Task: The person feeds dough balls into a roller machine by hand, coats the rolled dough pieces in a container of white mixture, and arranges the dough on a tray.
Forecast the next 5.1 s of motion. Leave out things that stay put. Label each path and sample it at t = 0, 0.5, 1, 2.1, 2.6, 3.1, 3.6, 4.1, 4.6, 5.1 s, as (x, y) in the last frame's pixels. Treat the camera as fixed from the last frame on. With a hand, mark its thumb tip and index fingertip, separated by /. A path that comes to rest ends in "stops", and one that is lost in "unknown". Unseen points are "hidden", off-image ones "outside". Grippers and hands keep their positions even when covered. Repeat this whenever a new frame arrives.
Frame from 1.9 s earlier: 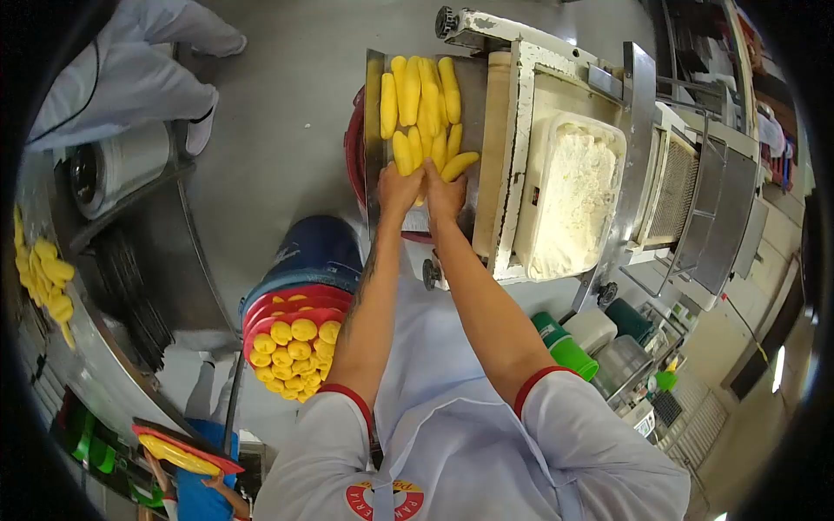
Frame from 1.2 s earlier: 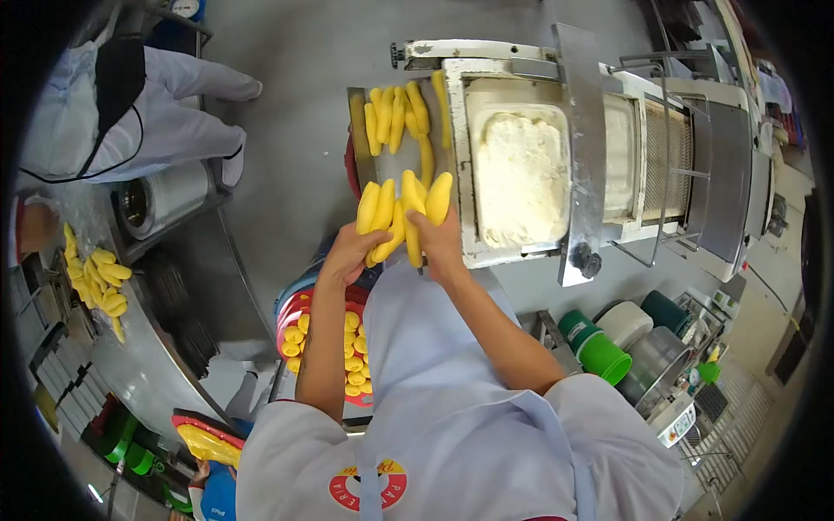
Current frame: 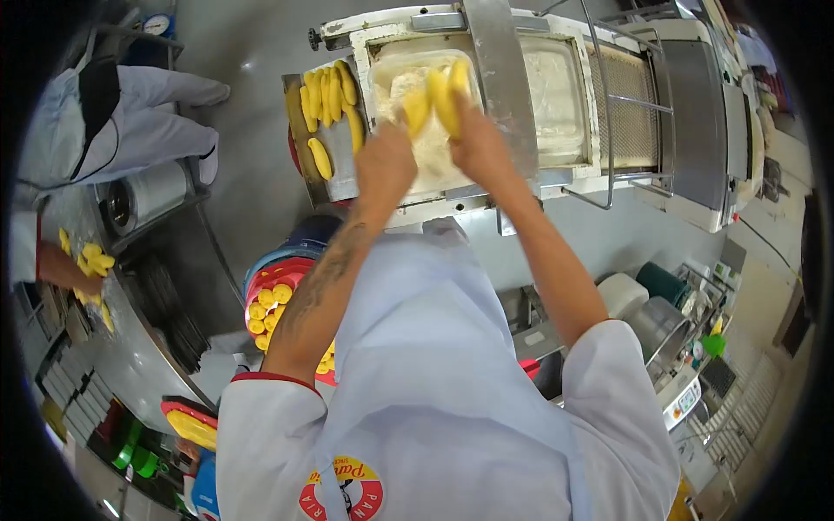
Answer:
bunch of yellow dough rolls: (413, 113) (417, 136) (254, 277) hidden hidden hidden hidden hidden hidden hidden
bunch of yellow dough rolls: (450, 95) (449, 119) (348, 193) hidden hidden hidden hidden hidden hidden hidden
bunch of yellow dough rolls: (313, 100) (313, 100) (313, 100) (313, 100) (313, 93) (316, 89) (342, 73) (396, 80) (413, 120) (251, 266)
bunch of yellow dough rolls: (338, 90) (338, 90) (338, 90) (335, 88) (322, 73) (457, 144) (465, 96) (448, 94) (440, 111) (360, 173)
left hand: (400, 141)/(391, 126) (424, 156)/(417, 153) (240, 287)/(248, 265) (330, 157)/(318, 149) (319, 103)/(297, 101) (324, 102)/(304, 103) (358, 113)/(338, 99) (421, 129)/(415, 109) (433, 140)/(430, 140) (240, 296)/(245, 273)
right hand: (457, 144)/(459, 97) (448, 144)/(446, 135) (349, 191)/(338, 173) (318, 100)/(349, 85) (305, 88)/(331, 72) (460, 137)/(454, 125) (478, 136)/(486, 99) (464, 133)/(459, 103) (452, 141)/(447, 122) (353, 185)/(348, 165)

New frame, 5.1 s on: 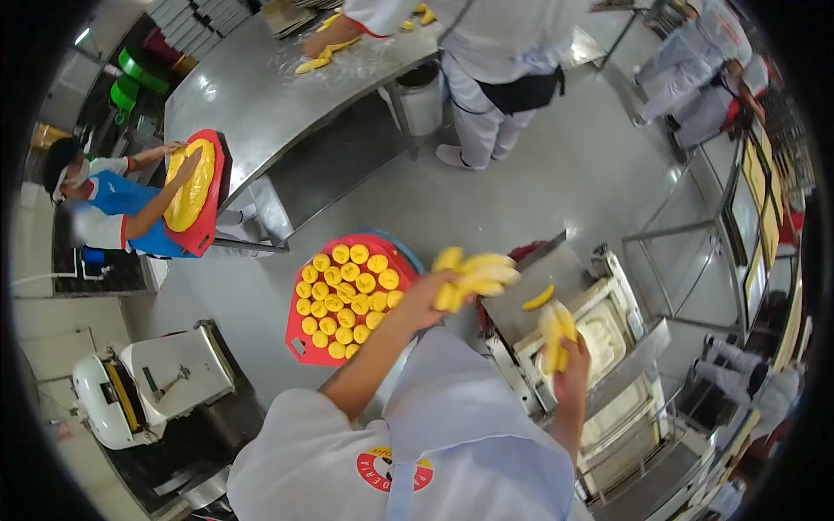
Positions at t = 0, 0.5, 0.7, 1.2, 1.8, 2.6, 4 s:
bunch of yellow dough rolls: (474, 275) (360, 55) hidden hidden hidden hidden hidden
single yellow dough roll: (538, 298) (538, 298) (538, 298) (549, 303) (598, 352) hidden hidden
red tray of dough balls: (349, 301) (349, 301) (349, 301) (349, 301) (349, 301) (349, 301) (536, 394)
left hand: (456, 275)/(464, 270) (361, 140)/(369, 137) (497, 282)/(498, 274) (553, 311)/(554, 300) (525, 340)/(525, 330) (403, 386)/(400, 384) (445, 407)/(440, 398)
right hand: (563, 340)/(565, 327) (454, 142)/(439, 140) (510, 309)/(504, 303) (549, 396)/(553, 391) (585, 362)/(589, 355) (501, 285)/(500, 285) (602, 432)/(601, 426)

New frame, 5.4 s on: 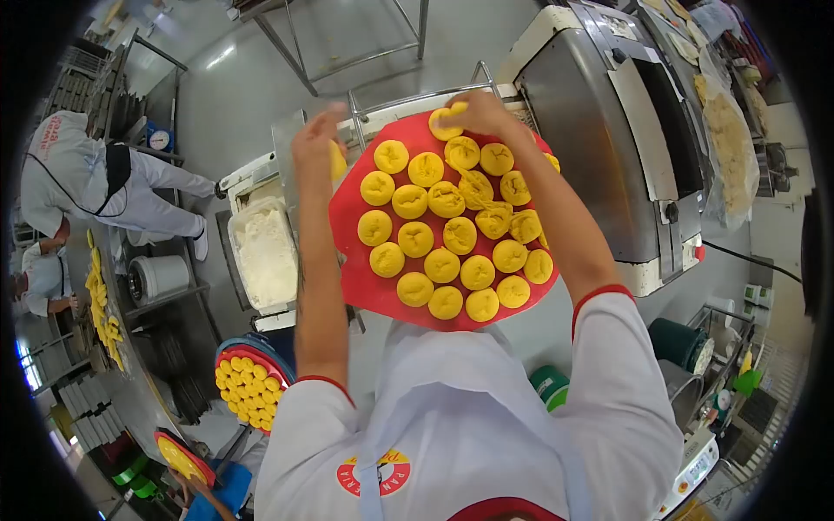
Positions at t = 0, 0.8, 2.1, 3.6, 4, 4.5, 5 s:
yellow dough ball: (447, 122) (709, 101) hidden hidden hidden hidden hidden
handful of yellow dough balls: (336, 160) (541, 191) (707, 195) hidden hidden hidden hidden
yellow dough ball: hidden hidden (578, 173) (549, 171) (598, 169) hidden hidden
handful of yellow dough balls: hidden hidden hidden (516, 165) (422, 152) (436, 106) (463, 209)
clump of yellow dough balls: hidden hidden hidden (470, 181) (470, 181) (457, 185) (429, 195)
left hand: (359, 125)/(351, 117) (551, 163)/(540, 140) (576, 146)/(542, 125) (518, 169)/(512, 145) (446, 128)/(427, 122) (459, 101)/(437, 86) (467, 197)/(460, 185)
right hand: (450, 114)/(458, 93) (705, 91)/(701, 82) (705, 202)/(708, 178) (545, 172)/(557, 148) (596, 147)/(579, 138) (493, 203)/(486, 174) (504, 202)/(495, 188)

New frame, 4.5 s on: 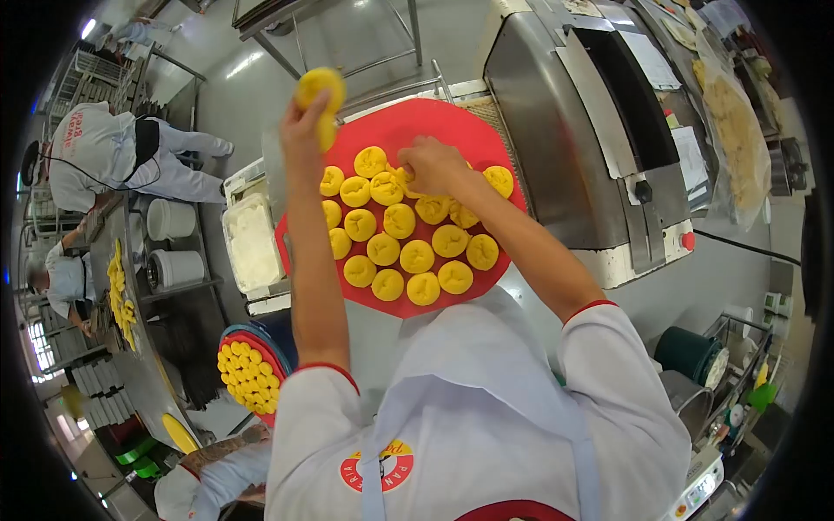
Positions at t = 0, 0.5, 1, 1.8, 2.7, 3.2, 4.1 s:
handful of yellow dough balls: (321, 104) (366, 195) (404, 200) (445, 225) (660, 160) hidden hidden
clump of yellow dough balls: (410, 178) (377, 188) (544, 50) (622, 102) hidden hidden hidden
left hand: (335, 96)/(326, 87) (365, 182)/(364, 172) (402, 193)/(388, 165) (447, 222)/(430, 181) (642, 200)/(637, 120) (445, 178)/(425, 153) (446, 220)/(451, 189)
right hand: (413, 189)/(408, 162) (422, 187)/(412, 174) (663, 59)/(651, 33) (678, 101)/(681, 79) (664, 155)/(657, 126) (572, 173)/(575, 155) (759, 94)/(768, 84)

